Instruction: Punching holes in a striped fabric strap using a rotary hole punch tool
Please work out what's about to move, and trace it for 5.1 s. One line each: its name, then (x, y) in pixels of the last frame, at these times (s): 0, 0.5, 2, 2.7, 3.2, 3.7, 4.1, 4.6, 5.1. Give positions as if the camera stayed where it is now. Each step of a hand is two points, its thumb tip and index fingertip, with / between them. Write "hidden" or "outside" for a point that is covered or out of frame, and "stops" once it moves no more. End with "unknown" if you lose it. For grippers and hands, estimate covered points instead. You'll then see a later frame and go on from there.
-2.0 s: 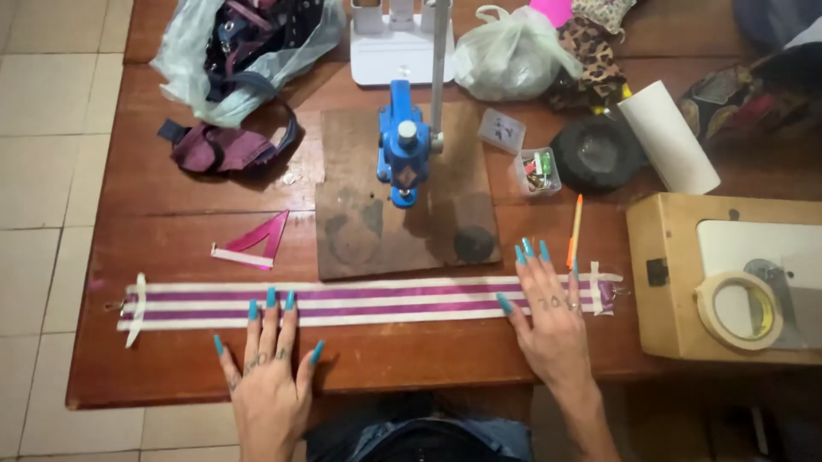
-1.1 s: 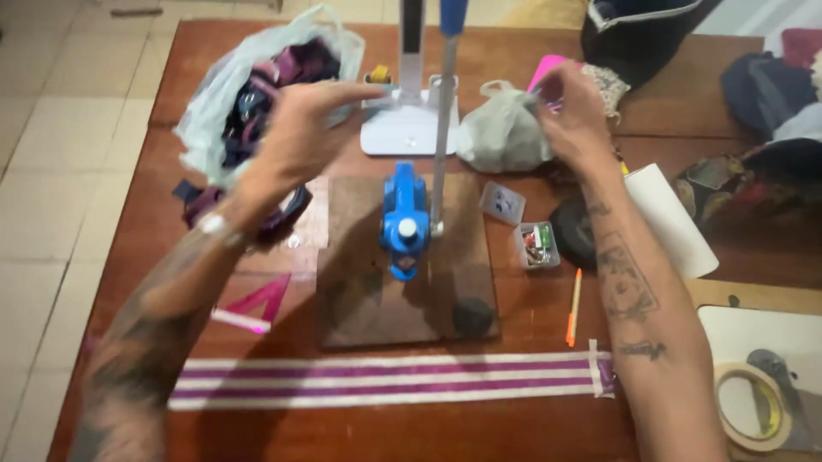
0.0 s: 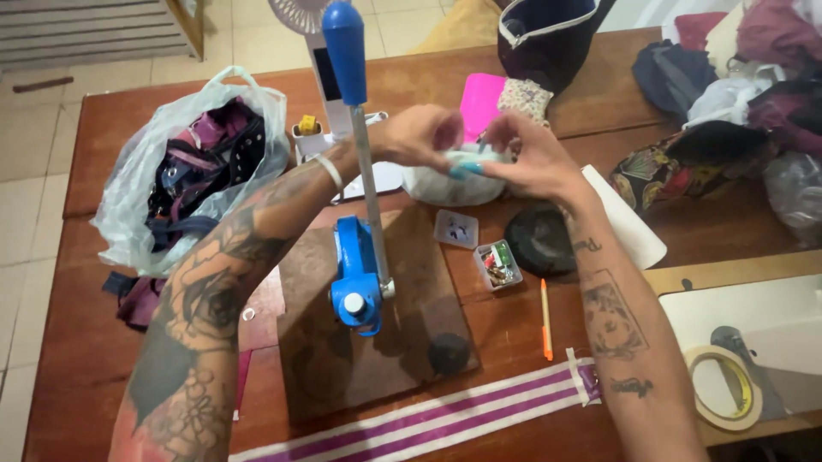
small whitish plastic carrier bag of hardware packets: (453, 177) (466, 164) (467, 185) (453, 180) (464, 182) (460, 183) (463, 177) (471, 181) (470, 185)
left hand: (463, 174)/(452, 148) (448, 158)/(455, 118) (435, 185)/(402, 172) (408, 196)/(443, 146) (426, 204)/(448, 135) (429, 205)/(457, 143) (425, 203)/(446, 140) (429, 207)/(457, 143) (432, 207)/(462, 149)
right hand: (481, 170)/(490, 144) (551, 85)/(583, 87) (520, 231)/(507, 153) (497, 189)/(484, 165) (514, 168)/(513, 145) (497, 165)/(485, 148) (507, 150)/(516, 126) (527, 149)/(538, 118) (537, 199)/(514, 188)

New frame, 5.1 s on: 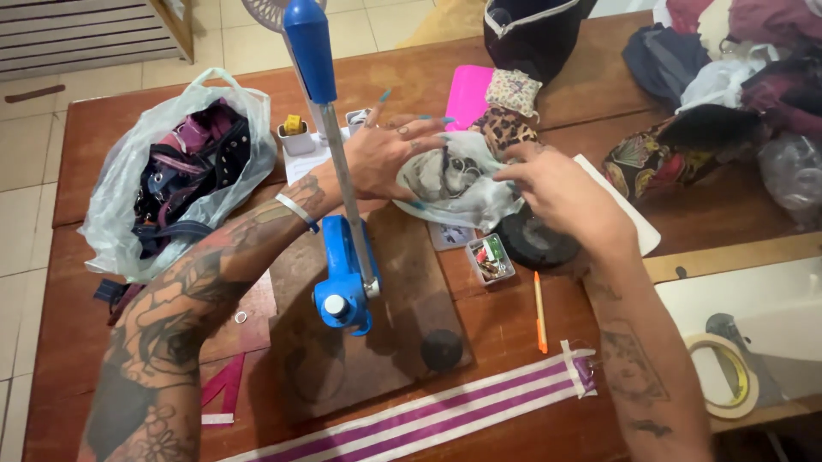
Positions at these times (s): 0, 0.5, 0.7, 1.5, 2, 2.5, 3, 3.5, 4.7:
small whitish plastic carrier bag of hardware packets: (456, 180) (443, 181) (454, 185) (448, 183) (455, 184) (450, 184) (439, 183) (441, 184) (429, 182)
left hand: (419, 203)/(447, 144) (402, 195)/(428, 135) (405, 193)/(437, 159) (413, 194)/(407, 187) (416, 193)/(409, 186) (407, 194)/(422, 179) (401, 207)/(403, 202) (397, 212)/(401, 201) (379, 207)/(386, 193)
right hand: (524, 191)/(500, 181) (469, 156)/(456, 149) (497, 139)/(483, 126) (476, 174)/(469, 155) (495, 149)/(501, 124) (496, 176)/(480, 153) (451, 198)/(439, 178) (476, 175)/(474, 156) (464, 188)/(451, 182)

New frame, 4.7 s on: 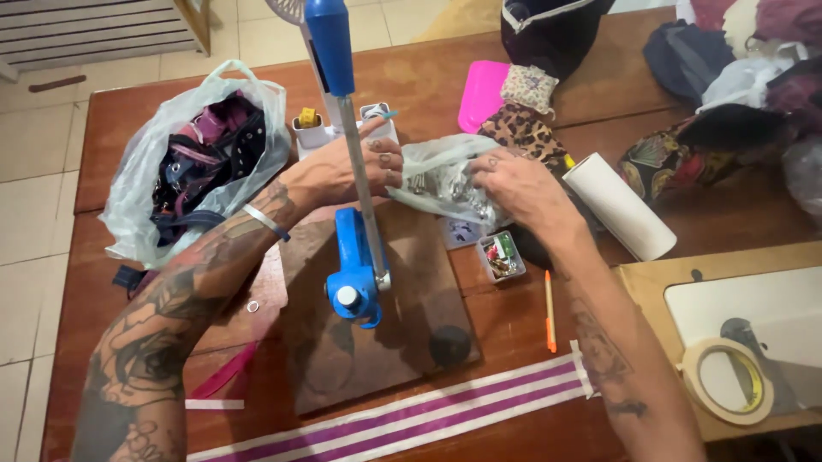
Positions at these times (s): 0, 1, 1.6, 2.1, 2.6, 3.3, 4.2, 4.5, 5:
small whitish plastic carrier bag of hardware packets: (446, 180) (456, 182) (480, 202) stops
small clear bag of metal eyelets: hidden hidden (499, 175) (453, 386) outside outside outside outside outside
left hand: (396, 202)/(403, 189) (423, 174)/(429, 152) (318, 193)/(331, 183) outside outside outside outside outside outside
right hand: (481, 186)/(468, 180) (467, 151)/(459, 137) (528, 177)/(525, 148) (476, 378)/(486, 347) outside outside outside outside outside

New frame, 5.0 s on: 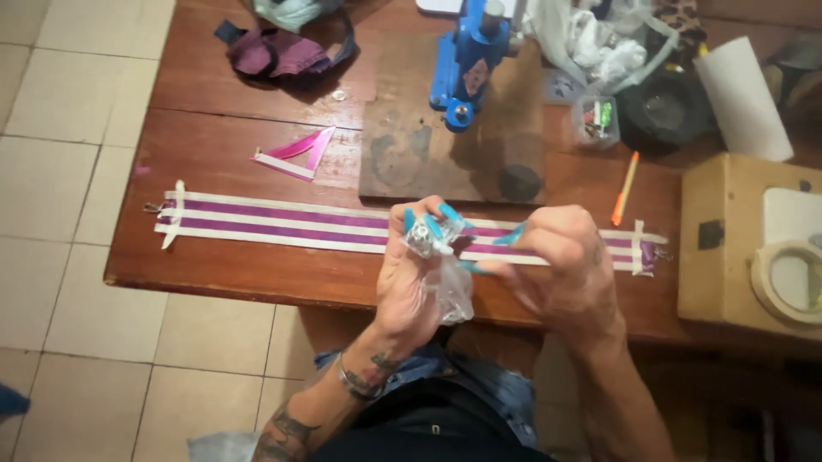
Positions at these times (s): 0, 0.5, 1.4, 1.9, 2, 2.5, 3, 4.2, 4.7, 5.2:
small clear bag of metal eyelets: (441, 259) (447, 256) (486, 259) (488, 280) (486, 282) (485, 266) (487, 256) (493, 258) (485, 266) (481, 264)
left hand: (413, 228)/(422, 225) (410, 235)/(422, 235) (443, 286)/(465, 261) (447, 298)/(465, 282) (426, 305)/(454, 289) (442, 286)/(466, 284) (452, 264)/(476, 246) (464, 247)/(478, 242) (466, 256)/(469, 245) (467, 247)/(467, 247)
right hand: (490, 259)/(515, 241) (451, 259)/(469, 250) (503, 269)/(504, 259) (500, 309)/(485, 299) (498, 310)/(483, 304) (490, 287)/(499, 265) (491, 264)/(509, 248) (506, 234)/(518, 234) (491, 240)/(502, 236) (502, 252)/(502, 236)

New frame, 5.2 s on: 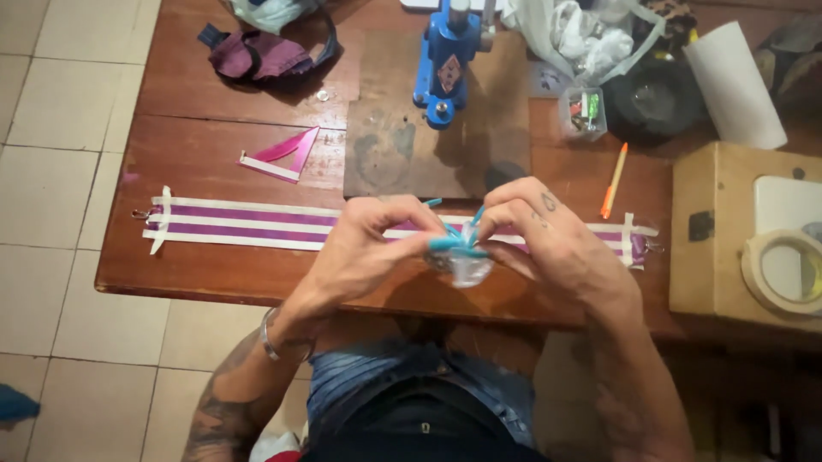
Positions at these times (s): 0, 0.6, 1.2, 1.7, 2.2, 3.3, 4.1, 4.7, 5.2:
small clear bag of metal eyelets: (460, 258) (439, 222) (430, 204) (444, 243) (438, 263) (439, 266) (455, 265) (582, 184) (620, 163)
left hand: (445, 241)/(445, 241) (411, 192)/(426, 193) (417, 202)/(429, 186) (434, 255)/(430, 244) (417, 241)/(414, 263) (398, 239)/(413, 248) (420, 239)/(421, 240) (548, 161)/(547, 150) (566, 134)/(591, 112)
right hand: (482, 245)/(479, 229) (462, 240)/(469, 220) (463, 248)/(473, 210) (450, 241)/(456, 248) (503, 241)/(500, 248) (451, 272)/(454, 272) (464, 272)/(507, 237) (615, 175)/(637, 158) (644, 174)/(688, 135)

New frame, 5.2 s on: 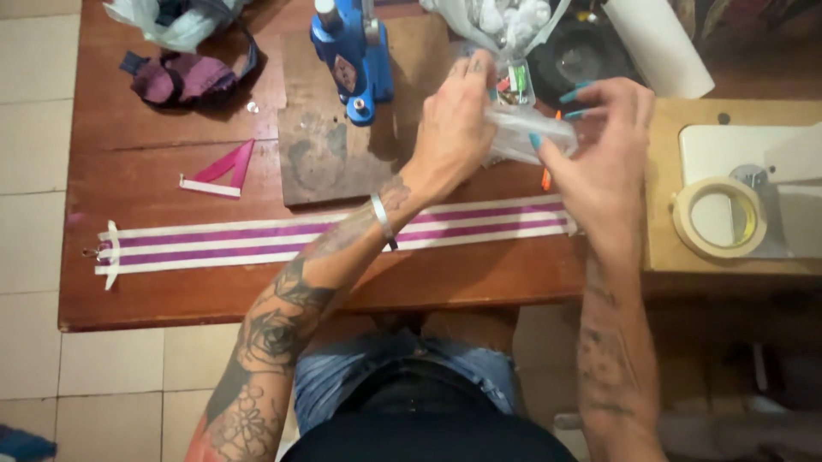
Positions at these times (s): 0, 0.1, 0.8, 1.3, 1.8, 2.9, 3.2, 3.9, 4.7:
small clear bag of metal eyelets: (524, 136) (521, 135) (530, 135) (512, 137) (491, 141) (491, 123) (495, 122) (491, 121) (483, 119)
left hand: (473, 114)/(490, 89) (489, 125)/(497, 93) (517, 106)/(544, 66) (488, 149)/(496, 148) (483, 164)/(476, 143) (479, 137)/(472, 136) (473, 141)/(469, 139) (464, 148)/(470, 145) (379, 262)/(386, 222)
right hand: (547, 144)/(576, 100) (555, 130)/(569, 114) (565, 154)/(560, 155) (526, 147)/(509, 140) (518, 157)/(515, 146) (524, 148)/(501, 125) (522, 137)/(517, 123) (520, 136)/(511, 115) (480, 214)/(488, 183)

